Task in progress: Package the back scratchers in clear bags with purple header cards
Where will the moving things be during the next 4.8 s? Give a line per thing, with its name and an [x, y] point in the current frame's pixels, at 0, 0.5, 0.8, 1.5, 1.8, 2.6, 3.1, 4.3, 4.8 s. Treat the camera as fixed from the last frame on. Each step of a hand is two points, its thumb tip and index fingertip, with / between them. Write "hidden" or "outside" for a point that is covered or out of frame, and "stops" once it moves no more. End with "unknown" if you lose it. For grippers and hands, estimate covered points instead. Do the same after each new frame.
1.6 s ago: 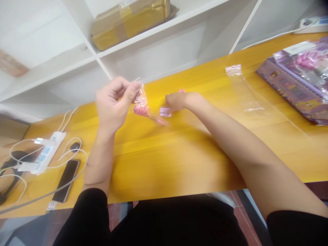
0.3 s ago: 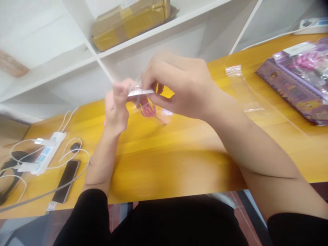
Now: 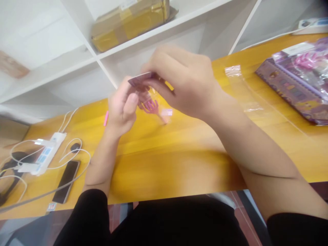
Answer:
pink back scratcher in clear bag: [152, 108] [150, 111] [148, 113] [148, 112] [149, 112] [152, 112] stops
purple header card: [140, 80] [138, 81] [141, 94] [138, 78] [136, 79] [145, 91] [146, 92] [146, 100] [144, 96]
right hand: [149, 76]/[146, 81] [155, 83]/[135, 75] [156, 94]/[128, 75] [148, 67]/[146, 73] [150, 77]/[148, 73] [163, 86]/[156, 86] [156, 84]/[153, 84] [154, 92]/[156, 92] [155, 84]/[146, 87]

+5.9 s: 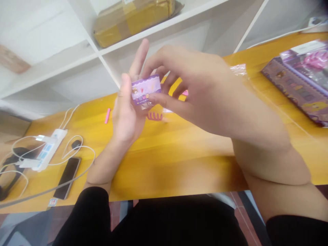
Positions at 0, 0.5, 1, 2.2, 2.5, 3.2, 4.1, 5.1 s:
pink back scratcher in clear bag: [154, 113] [161, 102] [162, 103] [165, 107] [167, 108] [165, 107] [165, 109] [164, 101]
purple header card: [146, 90] [157, 67] [160, 72] [161, 83] [162, 90] [161, 89] [158, 91] [153, 65]
left hand: [127, 62]/[147, 39] [164, 89]/[161, 81] [167, 90]/[163, 83] [172, 104]/[165, 69] [173, 106]/[165, 79] [160, 90]/[151, 77] [161, 92]/[153, 77] [167, 99]/[161, 88]
right hand: [161, 97]/[147, 85] [175, 75]/[159, 56] [175, 63]/[168, 63] [184, 63]/[168, 43] [188, 53]/[171, 48] [170, 83]/[165, 82] [166, 99]/[156, 84] [159, 80]/[165, 67]

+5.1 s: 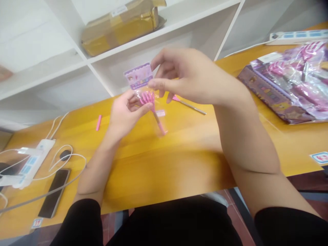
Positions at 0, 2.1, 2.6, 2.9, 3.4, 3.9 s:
telescopic back scratcher with pink claw: [189, 105] [189, 105] [187, 105] [188, 104] [176, 101] [187, 93]
left hand: [155, 106]/[149, 96] [154, 114]/[154, 113] [152, 113]/[152, 112] [150, 114]/[150, 113] [145, 111]/[143, 110] unknown

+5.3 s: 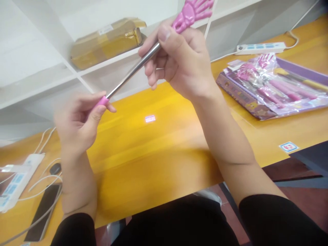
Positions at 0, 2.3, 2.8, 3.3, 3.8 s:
telescopic back scratcher with pink claw: [156, 48] [166, 47] [159, 46] [135, 62] [123, 90]
pink handle grip: [99, 105] [39, 101] [32, 100] [52, 103] [92, 104]
left hand: [109, 106]/[105, 94] [51, 99]/[50, 98] [44, 99]/[41, 99] [86, 101]/[85, 100] [105, 100]/[103, 103]

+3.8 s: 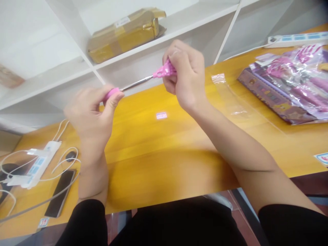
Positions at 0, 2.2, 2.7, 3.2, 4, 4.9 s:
telescopic back scratcher with pink claw: [146, 79] [192, 43] [182, 42] [146, 80] [148, 86] [185, 44]
pink handle grip: [111, 95] [60, 91] [50, 90] [116, 91] [114, 93] [52, 90]
left hand: [122, 92]/[119, 95] [70, 90]/[68, 93] [78, 76]/[77, 81] [122, 91]/[113, 88] [130, 92]/[123, 97] [65, 88]/[62, 90]

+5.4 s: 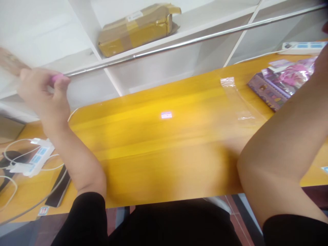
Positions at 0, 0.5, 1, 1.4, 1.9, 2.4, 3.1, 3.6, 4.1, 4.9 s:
telescopic back scratcher with pink claw: [197, 39] [170, 67] [154, 86] [168, 90] [171, 92] [169, 97] [167, 100] [171, 96] [153, 84] [164, 68]
pink handle grip: [58, 79] [124, 82] [128, 91] [144, 105] [142, 107] [142, 108] [142, 109] hidden hidden [150, 105]
empty clear plastic bag: [237, 100] [237, 100] [237, 100] [237, 100] [237, 100] [237, 100] [237, 100] [234, 84] [231, 65] [155, 69]
left hand: [126, 71]/[113, 65] [142, 81]/[133, 74] [141, 88]/[135, 92] [153, 108]/[153, 104] [149, 108]/[155, 96] [151, 109]/[151, 105] [149, 110]/[147, 113] [147, 110]/[162, 99] [154, 103]/[154, 103] [170, 102]/[157, 109]

